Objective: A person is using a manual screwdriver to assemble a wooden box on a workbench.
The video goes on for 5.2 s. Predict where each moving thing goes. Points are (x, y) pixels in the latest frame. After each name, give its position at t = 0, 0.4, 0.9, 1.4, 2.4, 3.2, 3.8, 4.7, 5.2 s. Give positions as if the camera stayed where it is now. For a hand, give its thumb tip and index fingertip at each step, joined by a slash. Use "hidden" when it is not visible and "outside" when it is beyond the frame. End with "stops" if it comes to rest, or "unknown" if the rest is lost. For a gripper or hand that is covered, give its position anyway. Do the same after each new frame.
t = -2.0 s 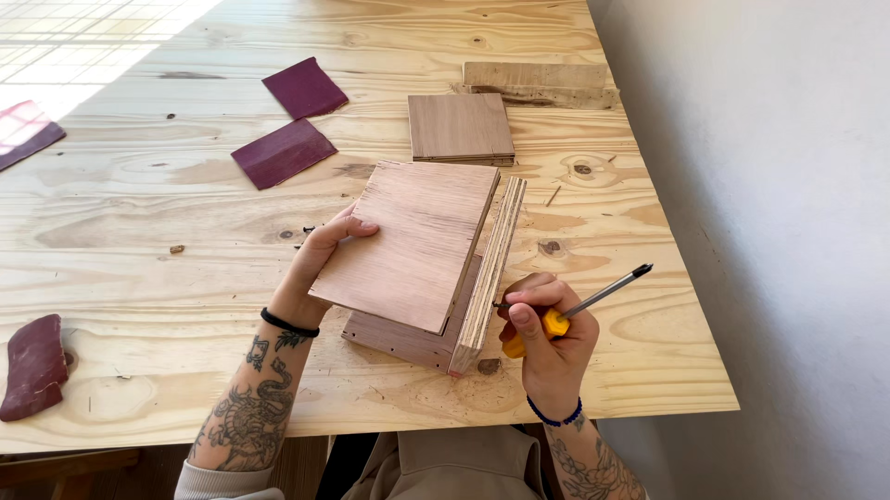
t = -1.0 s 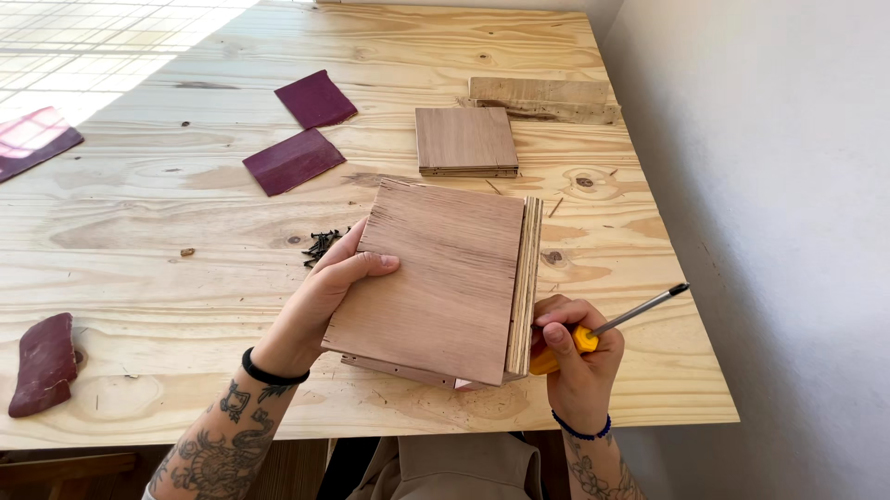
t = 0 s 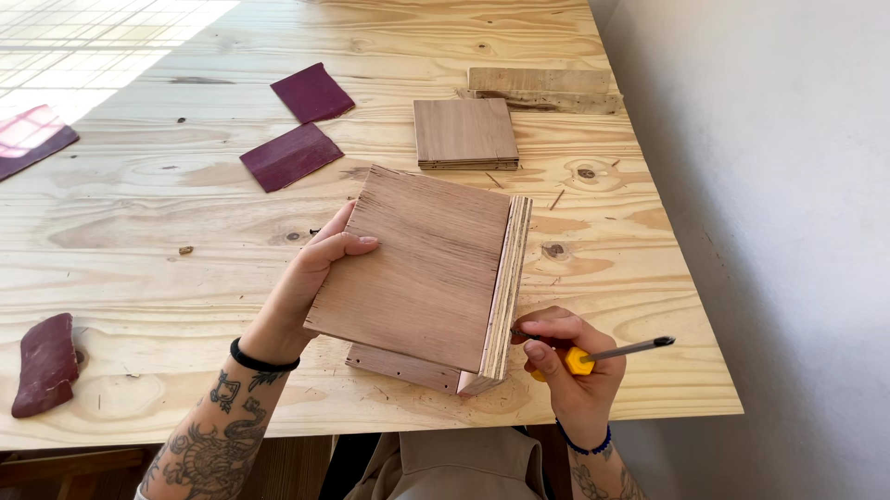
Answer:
yellow-handled screwdriver: (590, 358) (589, 369) (601, 367) (597, 362) (591, 361) (586, 367) (574, 347) (660, 397) (640, 382)
right hand: (534, 340)/(527, 330) (526, 349)/(528, 332) (536, 345)/(538, 342) (530, 345)/(530, 330) (532, 337)/(533, 334) (528, 341)/(528, 331) (530, 329)/(523, 359) (690, 400)/(666, 394) (697, 380)/(646, 378)

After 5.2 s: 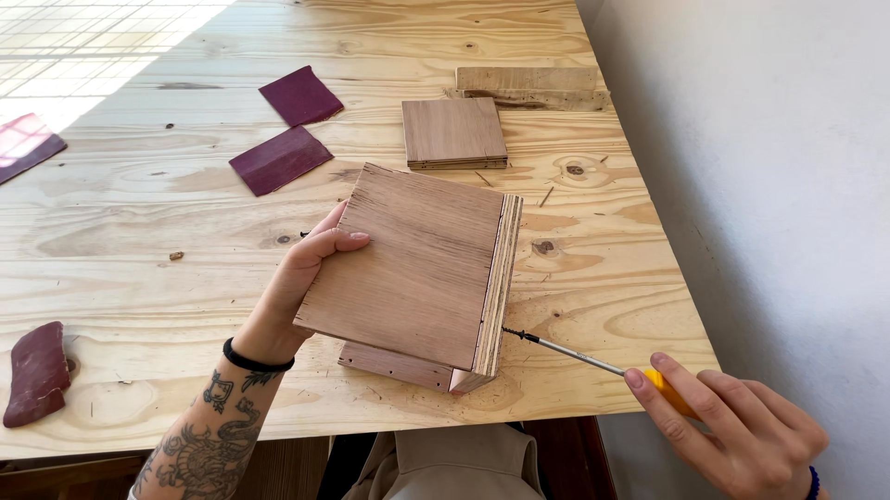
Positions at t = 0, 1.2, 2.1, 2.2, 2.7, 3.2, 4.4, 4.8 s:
right hand: (684, 371)/(634, 370) (664, 386)/(696, 381) (665, 380)/(695, 385) (668, 381)/(694, 386) (666, 381)/(681, 382) (638, 398)/(675, 351) (650, 399)/(655, 354) (676, 370)/(686, 357)

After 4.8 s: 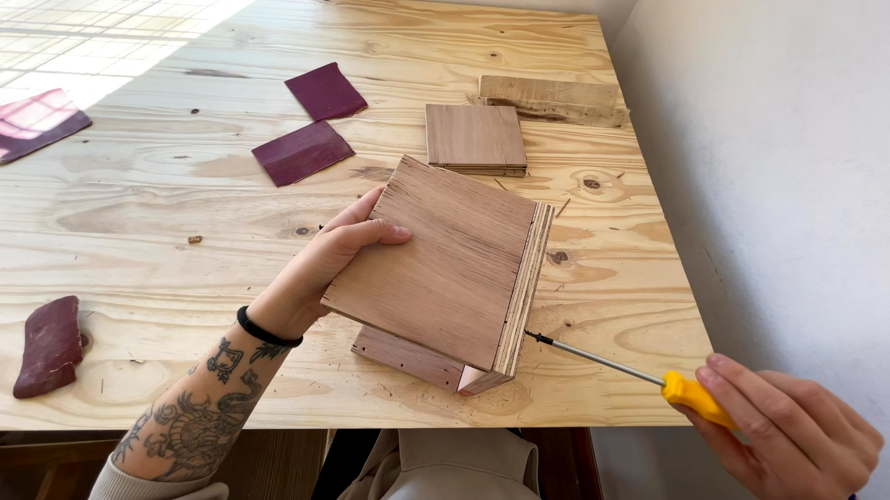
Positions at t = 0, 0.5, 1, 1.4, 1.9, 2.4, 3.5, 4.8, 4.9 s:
left hand: (404, 231)/(422, 194) (413, 247)/(422, 201) (410, 238)/(425, 198) (414, 243)/(421, 200) stops
right hand: (690, 383)/(702, 370) (662, 411)/(702, 396) (663, 398)/(678, 372) (678, 413)/(699, 410) (686, 407)/(658, 377) (678, 395)/(685, 384) (663, 378)/(672, 354) (653, 407)/(662, 370) (640, 405)/(681, 375)

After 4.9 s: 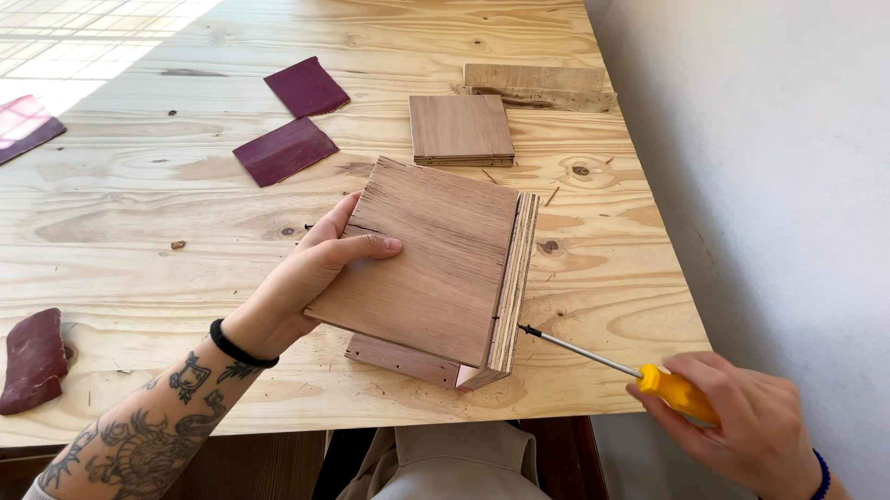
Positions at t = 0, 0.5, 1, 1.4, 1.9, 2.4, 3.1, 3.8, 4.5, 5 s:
yellow-handled screwdriver: (637, 375) (636, 373) (634, 372) (635, 365) (690, 428) (501, 450) (625, 322) (578, 353) (567, 347) (563, 360)
square plywood panel: (416, 258) (414, 260) (415, 258) (410, 264) (339, 258) (357, 307) (407, 322) (463, 314) (485, 316) (486, 320)
L-shaped plywood box assembly: (509, 300) (508, 302) (509, 300) (504, 298) (486, 301) (489, 296) (524, 260) (529, 192) (494, 214) (496, 220)
black screw: (526, 328) (525, 328) (525, 326) (521, 326) (517, 324) hidden hidden (563, 259) (541, 277) (542, 294)
left hand: (398, 243)/(400, 198) (397, 244)/(400, 202) (396, 244)/(401, 200) (392, 249)/(395, 206) (314, 269)/(327, 255) (313, 312)/(316, 294) (346, 314)/(360, 296) (414, 342)/(415, 301) (448, 281)/(419, 243) (442, 292)/(425, 233)
right hand: (635, 392)/(674, 361) (632, 395)/(674, 363) (668, 394)/(673, 364) (654, 392)/(659, 350) (609, 388)/(654, 404) (472, 374)/(532, 310) (572, 277)/(600, 239) (563, 282)/(564, 252) (561, 289)/(544, 263) (563, 303)/(547, 280)

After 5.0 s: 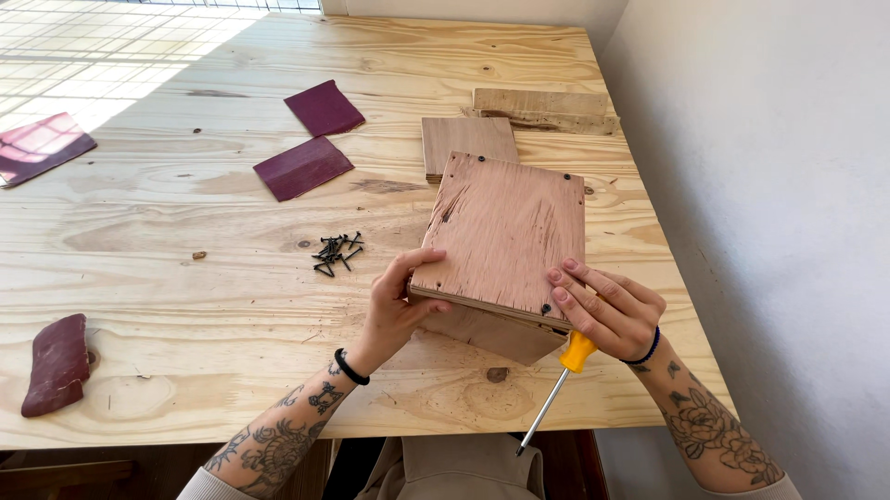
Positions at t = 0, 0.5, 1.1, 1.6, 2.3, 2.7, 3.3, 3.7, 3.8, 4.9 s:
yellow-handled screwdriver: (567, 371) (573, 367) (567, 364) (585, 379) (646, 408) (610, 322) (587, 274) (601, 277) (596, 275) (594, 276)
square plywood panel: (492, 332) (489, 324) (489, 323) (491, 323) (498, 336) (439, 338) (445, 346) (460, 337) stops
L-shaped plywood box assembly: (502, 236) (507, 233) (505, 230) (506, 231) (508, 239) (432, 243) (440, 242) (456, 238) (458, 232) (462, 228)
black screw: (547, 308) (553, 305) (549, 302) (551, 302) (554, 311) (495, 301) (504, 299) (517, 297) stops
left hand: (451, 304)/(435, 248) (450, 304)/(435, 243) (450, 301)/(432, 242) (450, 295)/(443, 257) (468, 319)/(457, 280) (408, 331)/(384, 300) (423, 333)/(385, 288) (442, 327)/(400, 275) (441, 322)/(400, 270) (440, 310)/(402, 264)
right hand: (567, 316)/(552, 293) (572, 314)/(559, 289) (566, 313)/(554, 288) (571, 311)/(550, 289) (591, 349)/(611, 300) (526, 308)/(512, 272) (529, 289)/(526, 274) (542, 289)/(539, 276) stops

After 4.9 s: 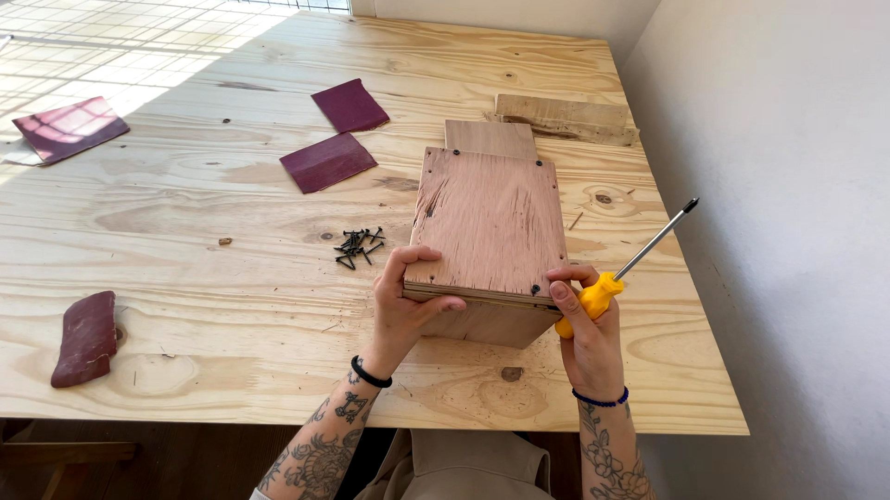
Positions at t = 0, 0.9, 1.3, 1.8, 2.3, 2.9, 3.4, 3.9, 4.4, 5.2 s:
yellow-handled screwdriver: (617, 276) (615, 283) (600, 322) (601, 324) (611, 319) (585, 332) (592, 333) (592, 335) (594, 336) (591, 346)
right hand: (565, 285)/(566, 269) (558, 294)/(556, 274) (541, 323)/(554, 275) (543, 320)/(557, 275) (545, 320)/(557, 280) (542, 321)/(559, 273) (544, 321)/(560, 278) (543, 320)/(559, 280) stops

